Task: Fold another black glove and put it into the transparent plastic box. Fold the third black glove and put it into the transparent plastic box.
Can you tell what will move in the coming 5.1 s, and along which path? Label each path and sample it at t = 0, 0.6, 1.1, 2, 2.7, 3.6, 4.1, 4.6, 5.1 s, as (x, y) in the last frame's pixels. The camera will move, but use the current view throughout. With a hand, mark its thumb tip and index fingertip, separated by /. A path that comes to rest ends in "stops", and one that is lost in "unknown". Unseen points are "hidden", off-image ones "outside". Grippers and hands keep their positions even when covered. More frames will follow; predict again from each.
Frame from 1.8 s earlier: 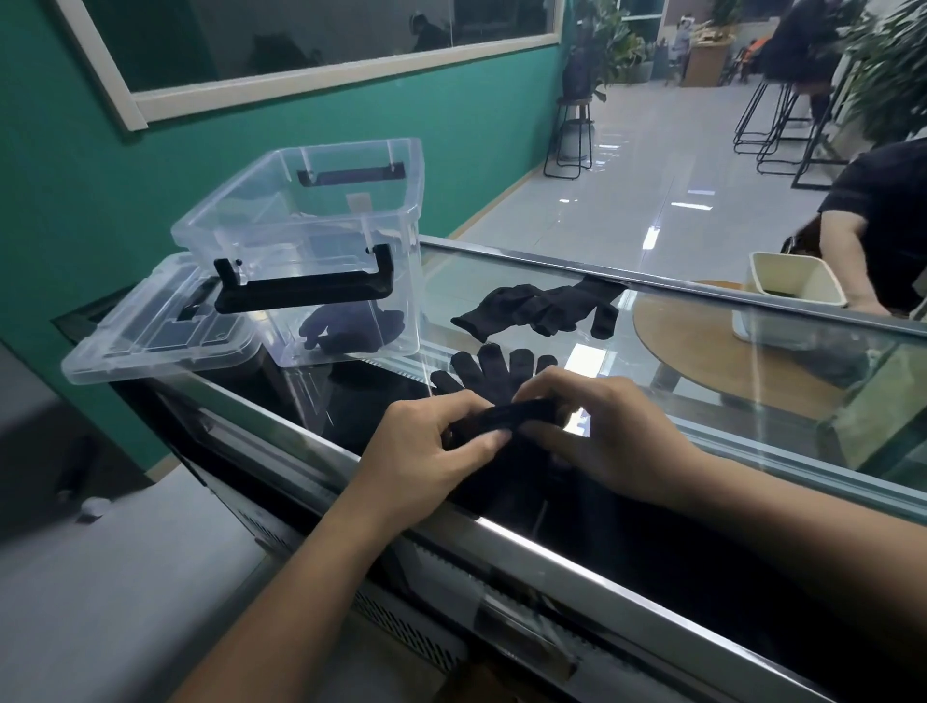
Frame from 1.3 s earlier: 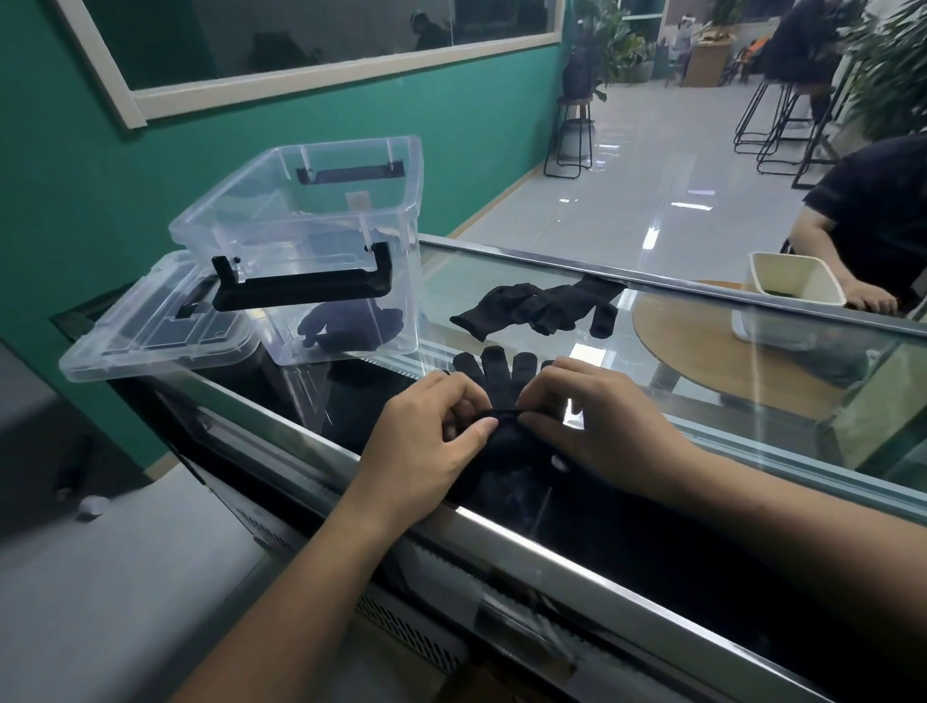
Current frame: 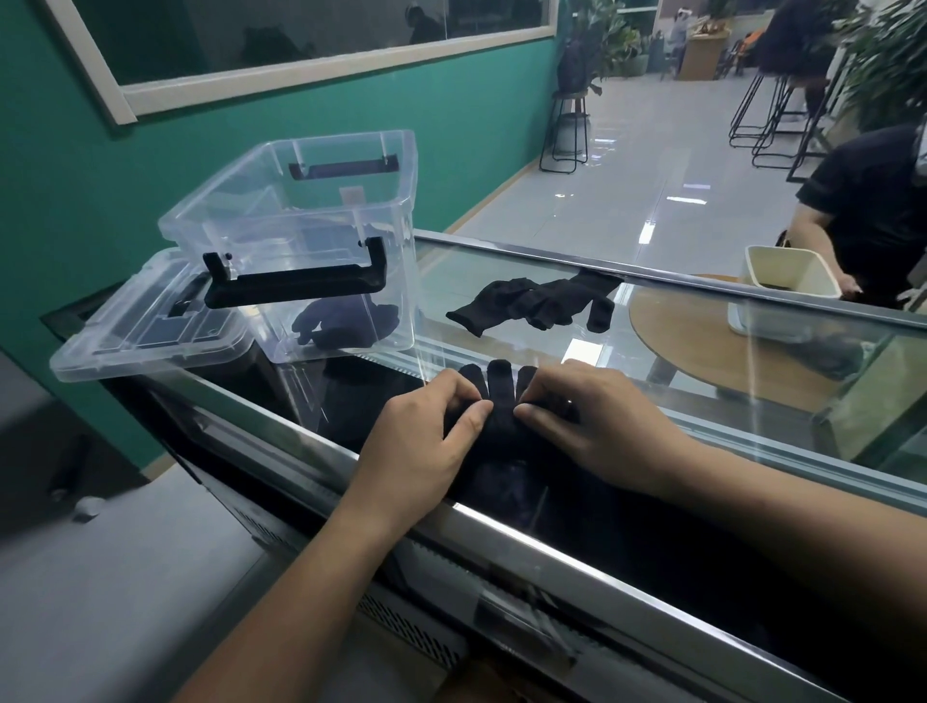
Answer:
black knit glove: (500, 413) (502, 416) (502, 415) (506, 421) (506, 400) (304, 149) (325, 261) hidden hidden
left hand: (485, 401)/(480, 408) (481, 424)/(491, 407) (482, 412)/(472, 395) (510, 439)/(489, 406) (486, 413)/(488, 369) (286, 150)/(295, 139) (303, 199)/(304, 176) (371, 123)/(369, 128) (498, 244)/(507, 246)
right hand: (521, 410)/(533, 413) (532, 414)/(514, 411) (528, 420)/(513, 392) (530, 406)/(539, 402) (519, 414)/(498, 381) (314, 155)/(316, 146) (321, 173)/(330, 161) (386, 135)/(381, 141) (530, 282)/(540, 297)

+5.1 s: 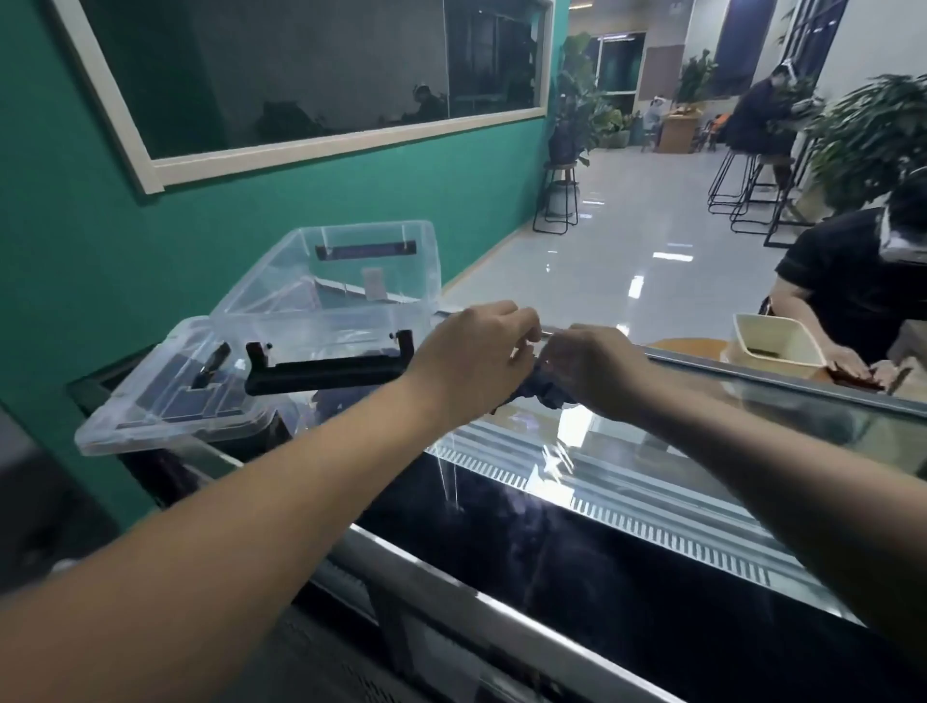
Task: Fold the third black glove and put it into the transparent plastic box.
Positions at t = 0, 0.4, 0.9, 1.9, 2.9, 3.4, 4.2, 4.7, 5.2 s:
black knit glove: (517, 378) (522, 377) (519, 399) (524, 483) (528, 487) (519, 493) (521, 493) (527, 491) (528, 491)
left hand: (519, 341)/(527, 341) (506, 419)/(511, 400) (509, 434)/(505, 432) (512, 470)/(504, 451) (517, 477)/(529, 460) (487, 434)/(484, 432) (490, 439)/(485, 425) (507, 434)/(507, 431) (502, 437)/(505, 439)
right hand: (545, 369)/(554, 383) (561, 411)/(561, 381) (578, 386)/(574, 372) (550, 400)/(542, 399) (549, 411)/(542, 402) (523, 455)/(515, 410) (522, 451)/(519, 396) (611, 377)/(610, 372) (604, 381)/(594, 373)

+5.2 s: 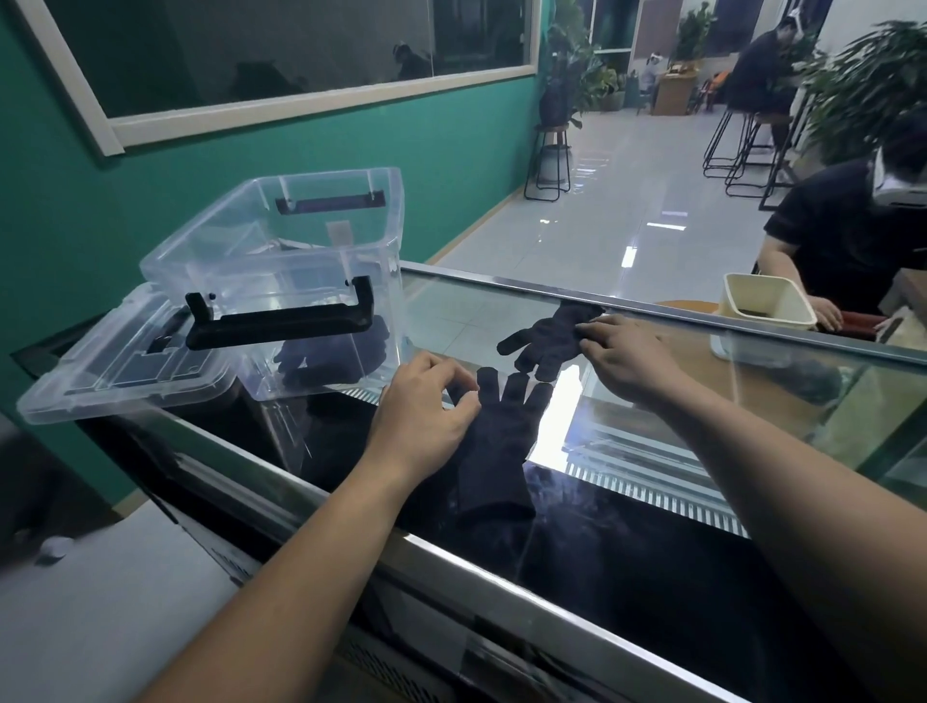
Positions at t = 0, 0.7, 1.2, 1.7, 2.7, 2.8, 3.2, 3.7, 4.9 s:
black knit glove: (556, 338) (494, 307) (484, 313) (460, 310) (474, 394) (470, 404) (459, 426) (472, 432) (486, 437)
left hand: (472, 393)/(475, 395) (455, 335)/(467, 325) (485, 281)/(477, 294) (465, 286)/(461, 311) (455, 436)/(483, 418) (467, 456)/(494, 421) (493, 481)/(496, 471) (493, 472)/(492, 473) (539, 513)/(518, 465)
right hand: (583, 334)/(574, 328) (523, 309)/(501, 290) (488, 333)/(491, 343) (507, 344)/(479, 354) (522, 299)/(460, 357) (516, 301)/(457, 361) (522, 312)/(474, 364) (518, 315)/(471, 366) (534, 350)/(510, 339)

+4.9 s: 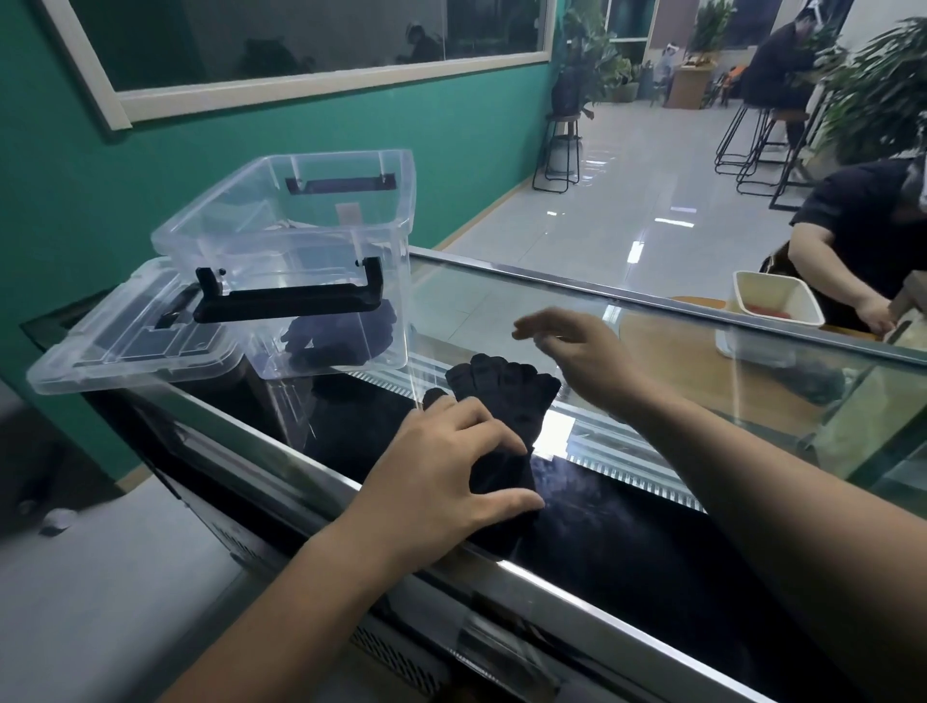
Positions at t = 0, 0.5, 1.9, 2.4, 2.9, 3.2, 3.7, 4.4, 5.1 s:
black knit glove: (504, 413) (502, 409) (509, 416) (491, 421) (483, 424) (486, 425) (493, 426) (492, 419) (497, 418)
left hand: (544, 497)/(524, 449) (509, 459)/(503, 462) (500, 446)/(511, 416) (496, 468)/(496, 458) (442, 382)/(440, 379) (433, 369)/(428, 382) (505, 491)/(488, 468) (488, 452)/(484, 417) (479, 418)/(474, 415)
right hand: (542, 338)/(518, 326) (539, 355)/(505, 365) (549, 322)/(543, 311) (501, 464)/(496, 443) (498, 479)/(496, 459) (498, 501)/(496, 459) (500, 495)/(494, 457) (512, 451)/(499, 413) (513, 423)/(517, 425)

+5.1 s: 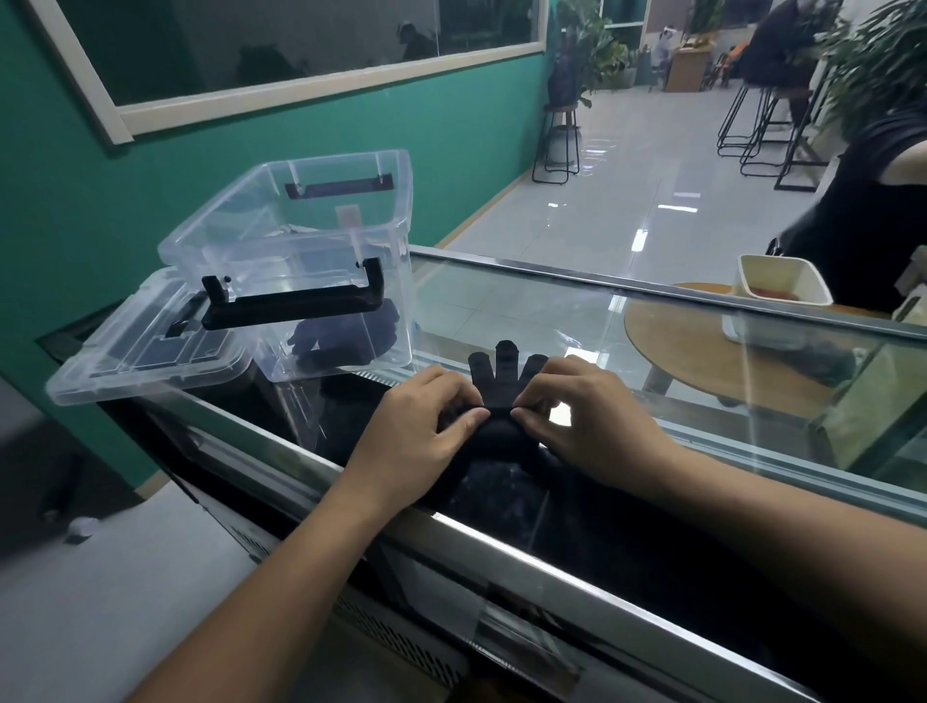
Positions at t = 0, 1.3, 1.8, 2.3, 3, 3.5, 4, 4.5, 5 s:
black knit glove: (501, 410) (499, 410) (498, 414) (502, 417) (501, 410) (503, 415) (501, 406) (480, 308) (320, 174)
left hand: (484, 412)/(478, 409) (469, 398)/(476, 397) (468, 407)/(474, 401) (481, 436)/(489, 406) (470, 391)/(477, 388) (483, 407)/(483, 397) (479, 422)/(490, 385) (445, 319)/(459, 278) (298, 185)/(309, 155)
right hand: (517, 415)/(521, 417) (523, 398)/(523, 392) (539, 411)/(505, 409) (520, 439)/(508, 411) (525, 395)/(529, 386) (531, 397)/(524, 399) (521, 422)/(503, 390) (496, 317)/(479, 295) (349, 185)/(336, 168)

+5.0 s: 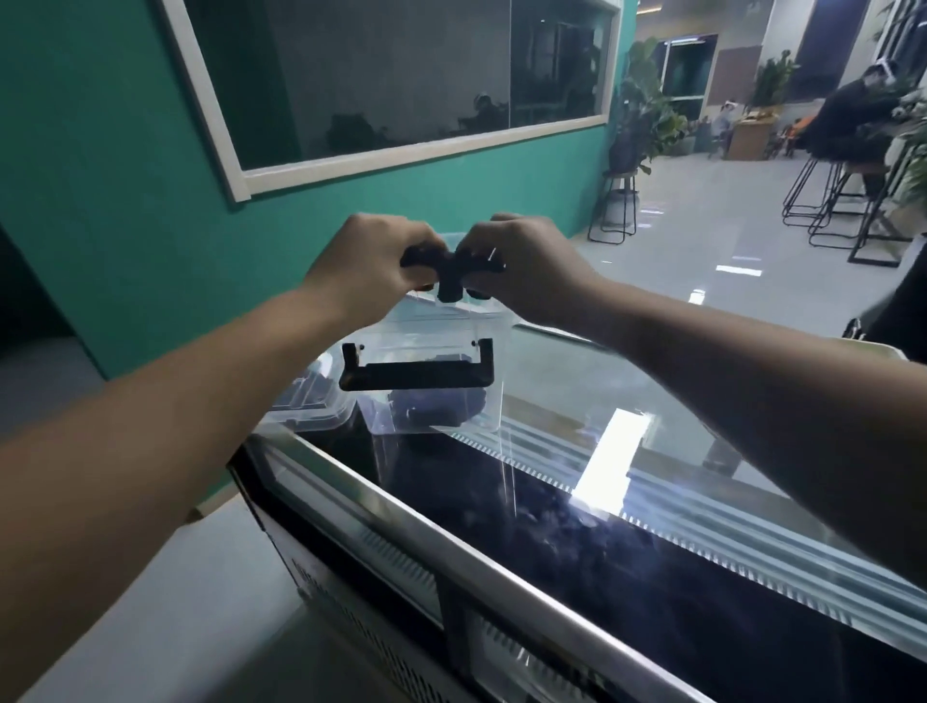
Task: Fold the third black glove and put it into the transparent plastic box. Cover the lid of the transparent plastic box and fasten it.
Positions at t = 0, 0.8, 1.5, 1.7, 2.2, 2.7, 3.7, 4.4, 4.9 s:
black knit glove: (452, 268) (429, 366) hidden hidden hidden hidden hidden hidden hidden
transparent plastic box: (429, 341) (429, 341) (422, 328) (421, 324) (423, 302) stops
transparent box lid with black handle: (311, 394) (311, 394) (311, 394) (311, 394) (311, 394) (290, 359) (286, 356) (278, 201) (390, 225)
left hand: (431, 274)/(442, 251) (392, 286)/(392, 280) (349, 294)/(337, 264) (359, 287)/(338, 260) (302, 339)/(304, 341) (300, 364)/(285, 362) (294, 357)/(273, 354) (288, 191)/(262, 201) (403, 210)/(372, 216)
right hand: (473, 278)/(464, 262) (468, 281)/(463, 284) (473, 288)/(480, 269) (466, 286)/(474, 266) (413, 261)/(420, 258) (341, 269)/(360, 277) (338, 262)/(356, 279) (437, 204)/(443, 215) (490, 189)/(509, 223)

